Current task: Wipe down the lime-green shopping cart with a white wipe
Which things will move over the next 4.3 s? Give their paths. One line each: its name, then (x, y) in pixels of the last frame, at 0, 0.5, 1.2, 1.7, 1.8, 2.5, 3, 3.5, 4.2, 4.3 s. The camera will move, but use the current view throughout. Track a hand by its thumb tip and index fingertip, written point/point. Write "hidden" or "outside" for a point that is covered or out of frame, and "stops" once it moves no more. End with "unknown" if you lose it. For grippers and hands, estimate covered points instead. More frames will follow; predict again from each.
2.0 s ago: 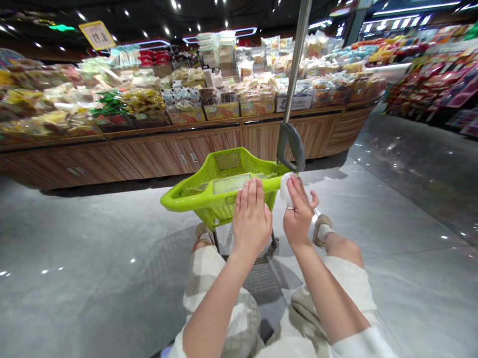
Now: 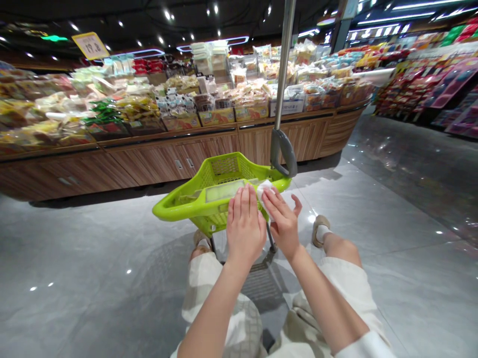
lime-green shopping cart: (223, 191) (224, 191) (232, 196) (258, 196) (262, 196) (270, 200) (276, 202) (272, 201) (267, 200) (264, 199)
white wipe: (264, 190) (299, 180) (292, 225) (230, 244) (225, 247) (264, 219) (242, 213) (280, 219) (290, 217) (290, 214)
left hand: (259, 212)/(255, 186) (258, 213)/(254, 187) (227, 230)/(222, 206) (204, 225)/(201, 196) (208, 224)/(192, 196) (245, 231)/(252, 208) (236, 227)/(241, 203) (246, 233)/(252, 207) (235, 224)/(241, 199) (237, 224)/(241, 199)
right hand: (276, 216)/(264, 193) (293, 181)/(287, 167) (289, 223)/(275, 221) (234, 248)/(213, 231) (229, 250)/(207, 230) (275, 230)/(261, 213) (251, 226)/(238, 203) (288, 232)/(278, 206) (297, 229)/(288, 209) (296, 225)/(287, 206)

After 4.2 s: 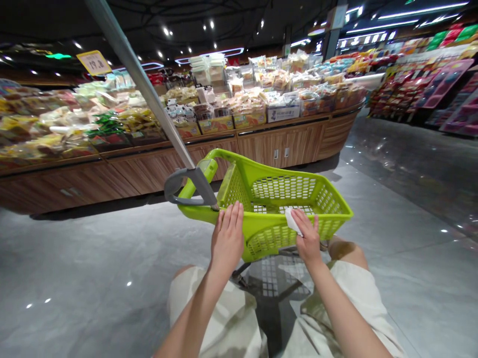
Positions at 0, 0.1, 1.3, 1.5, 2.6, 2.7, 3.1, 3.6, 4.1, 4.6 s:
lime-green shopping cart: (269, 204) (266, 203) (262, 201) stops
white wipe: (292, 220) (292, 217) (245, 216) (262, 214) (255, 215) (245, 218) (287, 212) (258, 214) (248, 216) (277, 215)
right hand: (300, 232)/(290, 212) (299, 228)/(289, 209) (254, 224)/(241, 205) (277, 227)/(262, 206) (268, 226)/(255, 204) (256, 227)/(241, 205) (295, 226)/(283, 205) (270, 226)/(256, 205) (262, 227)/(247, 206) (283, 227)/(273, 206)

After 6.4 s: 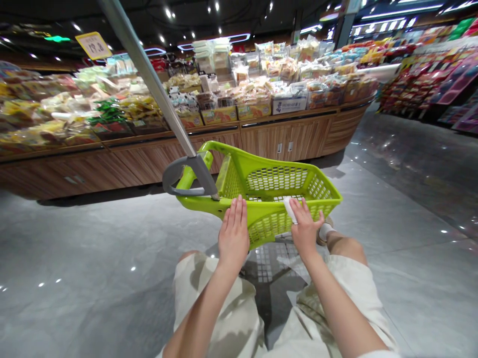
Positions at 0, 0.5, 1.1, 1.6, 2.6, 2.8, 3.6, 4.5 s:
white wipe: (289, 209) (270, 209) (258, 210) (271, 207) (258, 209) (295, 209) (293, 208) (248, 211)
right hand: (296, 223)/(288, 200) (282, 223)/(270, 200) (269, 224)/(256, 200) (278, 221)/(268, 198) (274, 224)/(258, 200) (302, 223)/(292, 199) (297, 222)/(288, 199) (262, 224)/(249, 200)

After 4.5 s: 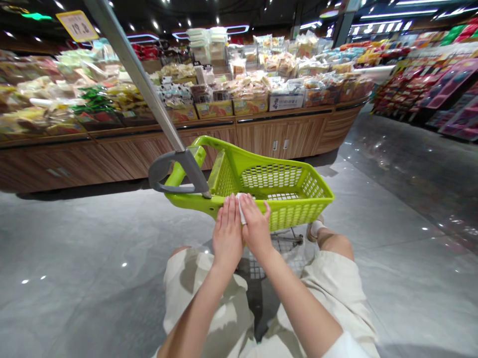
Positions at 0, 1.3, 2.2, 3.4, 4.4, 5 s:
white wipe: (241, 208) (268, 207) (241, 208) (274, 207) (251, 208) (239, 209)
right hand: (255, 221)/(242, 196) (276, 220)/(266, 197) (253, 220)/(239, 197) (280, 221)/(271, 196) (265, 224)/(252, 199) (250, 219)/(237, 197)

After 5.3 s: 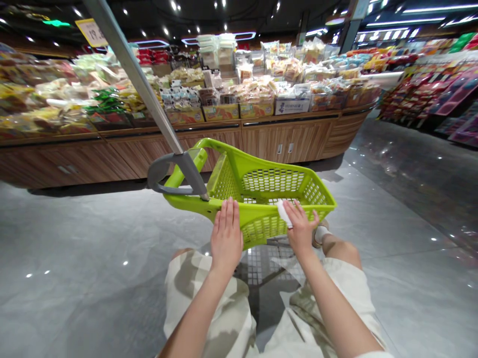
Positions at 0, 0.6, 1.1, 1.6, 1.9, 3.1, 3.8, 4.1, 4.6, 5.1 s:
white wipe: (284, 213) (251, 212) (247, 211) (296, 213) (244, 211) (288, 215) (262, 214) (292, 214) (259, 214) (248, 213)
right hand: (292, 223)/(282, 202) (265, 225)/(250, 201) (259, 221)/(248, 198) (301, 226)/(293, 202) (257, 222)/(245, 199) (295, 230)/(285, 202) (275, 229)/(263, 202) (296, 227)/(290, 202) (272, 228)/(258, 203) (259, 225)/(248, 202)

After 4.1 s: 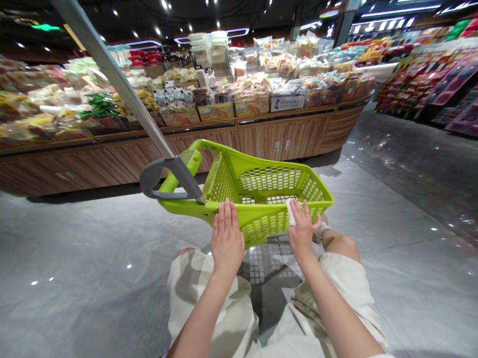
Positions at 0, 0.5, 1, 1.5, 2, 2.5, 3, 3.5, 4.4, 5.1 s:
lime-green shopping cart: (247, 193) (245, 194) (245, 193) (235, 196) (226, 197) (223, 199) stops
white wipe: (291, 212) (257, 214) (247, 213) (292, 214) (272, 217) (297, 215) (306, 216) (271, 217) (281, 218) (274, 219)
left hand: (237, 231)/(233, 204) (233, 232)/(229, 204) (234, 230)/(231, 204) (221, 230)/(216, 204) (263, 230)/(267, 205) (263, 229)/(265, 205) stops
right hand: (295, 225)/(288, 200) (270, 226)/(256, 202) (258, 224)/(246, 201) (301, 228)/(289, 203) (283, 231)/(270, 206) (302, 229)/(294, 204) (311, 231)/(303, 204) (284, 232)/(270, 207) (294, 232)/(281, 208) (286, 233)/(272, 209)

